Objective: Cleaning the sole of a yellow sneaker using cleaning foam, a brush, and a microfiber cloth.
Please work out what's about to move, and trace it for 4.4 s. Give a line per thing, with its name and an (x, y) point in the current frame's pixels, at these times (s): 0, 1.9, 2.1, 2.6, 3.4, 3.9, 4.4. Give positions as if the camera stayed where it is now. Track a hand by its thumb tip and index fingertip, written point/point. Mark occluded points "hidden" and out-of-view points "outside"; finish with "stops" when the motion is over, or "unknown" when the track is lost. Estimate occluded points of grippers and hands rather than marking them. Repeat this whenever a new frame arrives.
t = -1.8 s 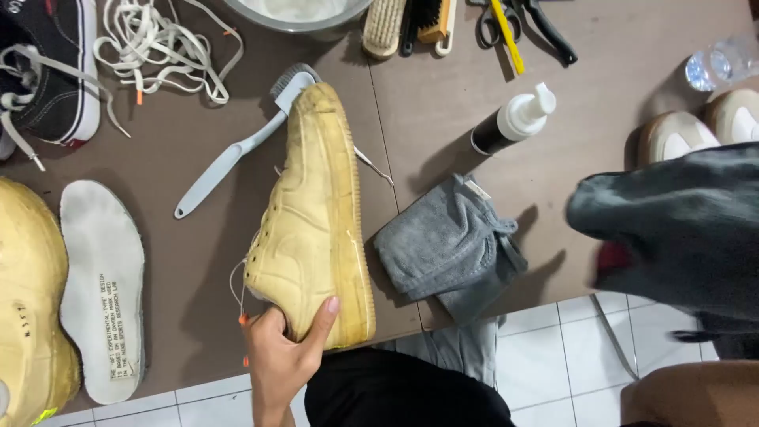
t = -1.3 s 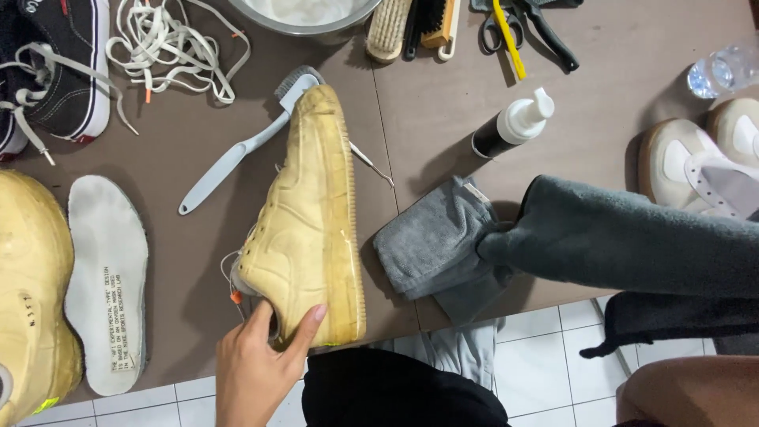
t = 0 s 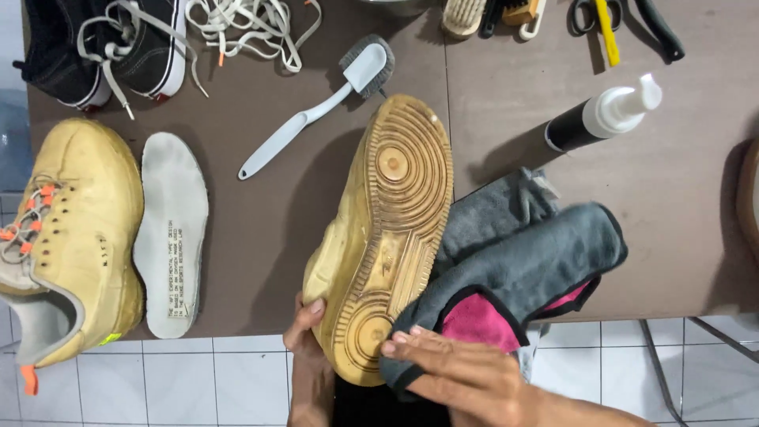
yellow sneaker: (385, 237) (378, 234) (378, 226) (376, 229) (379, 227) (378, 220) (380, 221)
grey and pink microfiber cloth: (512, 285) (536, 260) (522, 256) (536, 258) (532, 256) (528, 255) (533, 261)
left hand: (323, 304)/(342, 271) (321, 293)/(345, 254) (324, 291)/(345, 256) (329, 287)/(347, 253) (333, 283)/(351, 261) (328, 276)/(347, 249) (329, 278)/(346, 261)
right hand: (450, 419)/(407, 369) (452, 265)/(444, 254) (435, 305)/(423, 302) (432, 237)/(414, 244) (438, 228)/(416, 233) (431, 256)/(409, 267) (445, 256)/(413, 253)

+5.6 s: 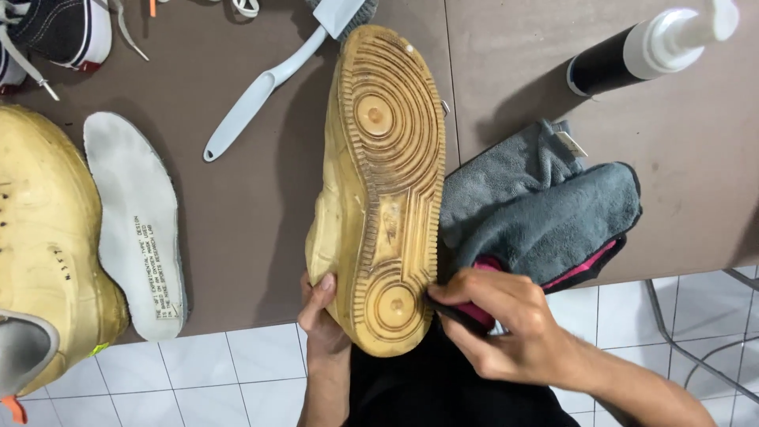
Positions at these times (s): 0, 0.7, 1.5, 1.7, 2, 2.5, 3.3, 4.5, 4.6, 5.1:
yellow sneaker: (379, 192) (381, 189) (385, 191) (377, 186) (380, 186) (390, 177) (388, 183) (376, 183) (381, 180) (384, 180)
grey and pink microfiber cloth: (548, 237) (548, 232) (551, 237) (558, 231) (556, 239) (518, 250) (513, 260) (560, 245) (557, 239) (557, 234)
left hand: (331, 277)/(346, 243) (337, 281)/(351, 241) (334, 276)/(349, 234) (325, 271)/(337, 219) (325, 273)/(340, 220) (343, 270)/(361, 244) (345, 269)/(362, 255) (325, 269)/(338, 228) (330, 270)/(344, 234) (336, 273)/(354, 243)
right hand: (441, 310)/(438, 295) (436, 283)/(436, 277) (422, 283)/(427, 275) (460, 297)/(455, 280) (431, 276)/(425, 266) (425, 280)/(426, 276) (426, 282)/(417, 270) (421, 278)/(420, 269) (434, 300)/(431, 286) (434, 291)/(428, 278)

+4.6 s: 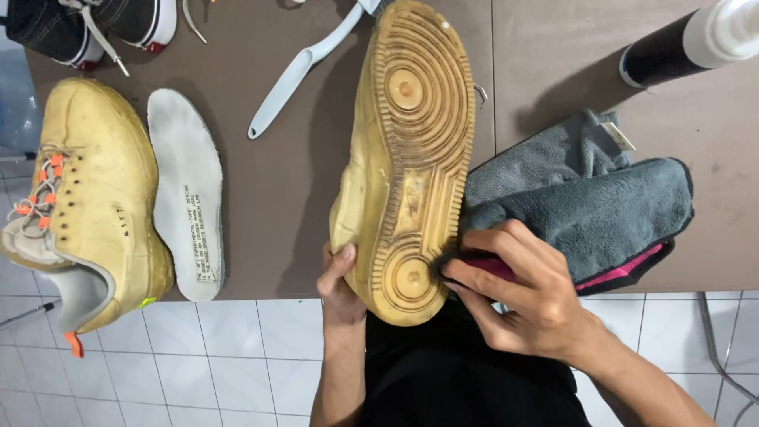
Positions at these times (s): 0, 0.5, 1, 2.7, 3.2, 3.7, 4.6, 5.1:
yellow sneaker: (407, 164) (410, 163) (406, 168) (389, 166) (393, 164) (395, 169) stops
grey and pink microfiber cloth: (581, 225) (580, 217) (575, 218) hidden hidden outside stops
black and white foam pump bottle: (690, 44) (690, 44) (690, 44) (690, 44) (690, 44) (690, 44) (471, 236) (450, 216)
left hand: (352, 247)/(368, 215) (357, 250)/(377, 223) (351, 251)/(368, 216) (335, 244)/(354, 210) (335, 240)/(357, 208) (339, 247)/(365, 213) (351, 246)/(371, 216) (351, 248)/(378, 217)

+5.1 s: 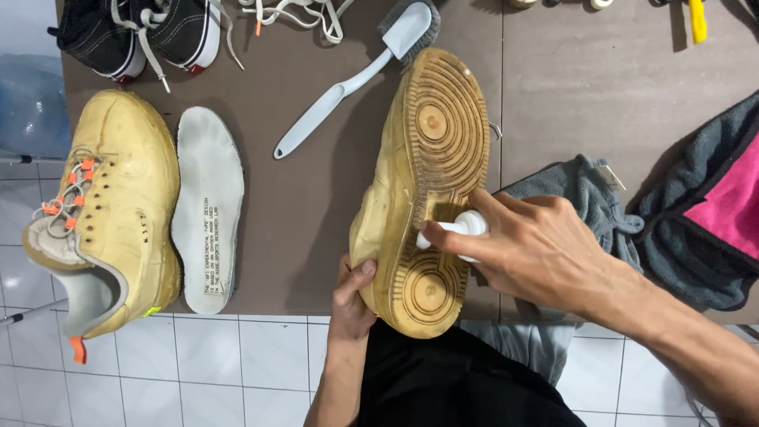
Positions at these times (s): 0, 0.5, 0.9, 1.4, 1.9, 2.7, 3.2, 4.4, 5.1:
black and white foam pump bottle: (471, 235) (510, 203) (696, 77) (667, 95) stops
small black brush: hidden hidden hidden hidden hidden (492, 186) (466, 226) (500, 194) (463, 238)
left hand: (374, 261)/(397, 235) (373, 260)/(395, 243) (365, 257)/(385, 235) (372, 259)/(398, 240) (378, 262)/(401, 245) (376, 262)/(404, 253) stops
right hand: (505, 228)/(437, 226) (491, 221)/(481, 177) (632, 74)/(731, 17) outside unknown

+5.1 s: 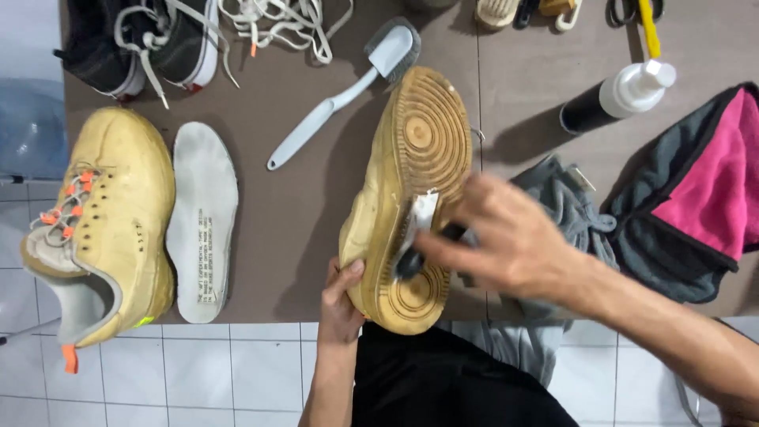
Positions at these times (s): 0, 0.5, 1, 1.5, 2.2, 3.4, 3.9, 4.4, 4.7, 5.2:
small black brush: (445, 237) (455, 203) (456, 193) (437, 235) (456, 177) hidden hidden hidden (462, 207) (455, 204)
left hand: (365, 264)/(390, 261) (364, 264)/(388, 249) (364, 264)/(389, 260) (369, 267)/(390, 270) (366, 268)/(387, 268) (363, 265)/(383, 266) (375, 265)/(393, 258) (371, 262)/(380, 263) (366, 264)/(388, 240) (367, 264)/(388, 247)
right hand: (459, 214)/(430, 217) (467, 200)/(438, 197) (471, 199)/(433, 196) (456, 217)/(420, 217) (479, 183)/(437, 179) unknown

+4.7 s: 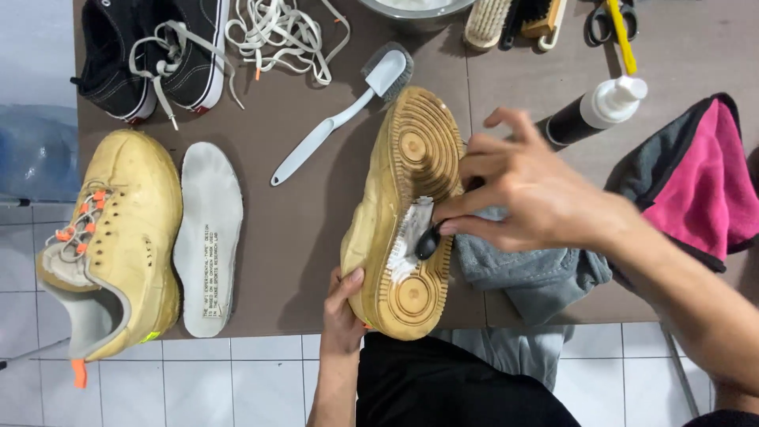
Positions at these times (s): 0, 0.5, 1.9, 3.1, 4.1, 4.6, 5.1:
small black brush: (451, 213) (444, 211) (455, 185) (463, 188) (469, 189) (440, 239) (454, 184)
right hand: (447, 234)/(441, 218) (425, 239)/(438, 237) (438, 208)/(444, 204) (456, 195)/(465, 217) (450, 216)/(445, 206) (415, 275)/(432, 271) (439, 202)/(444, 203)

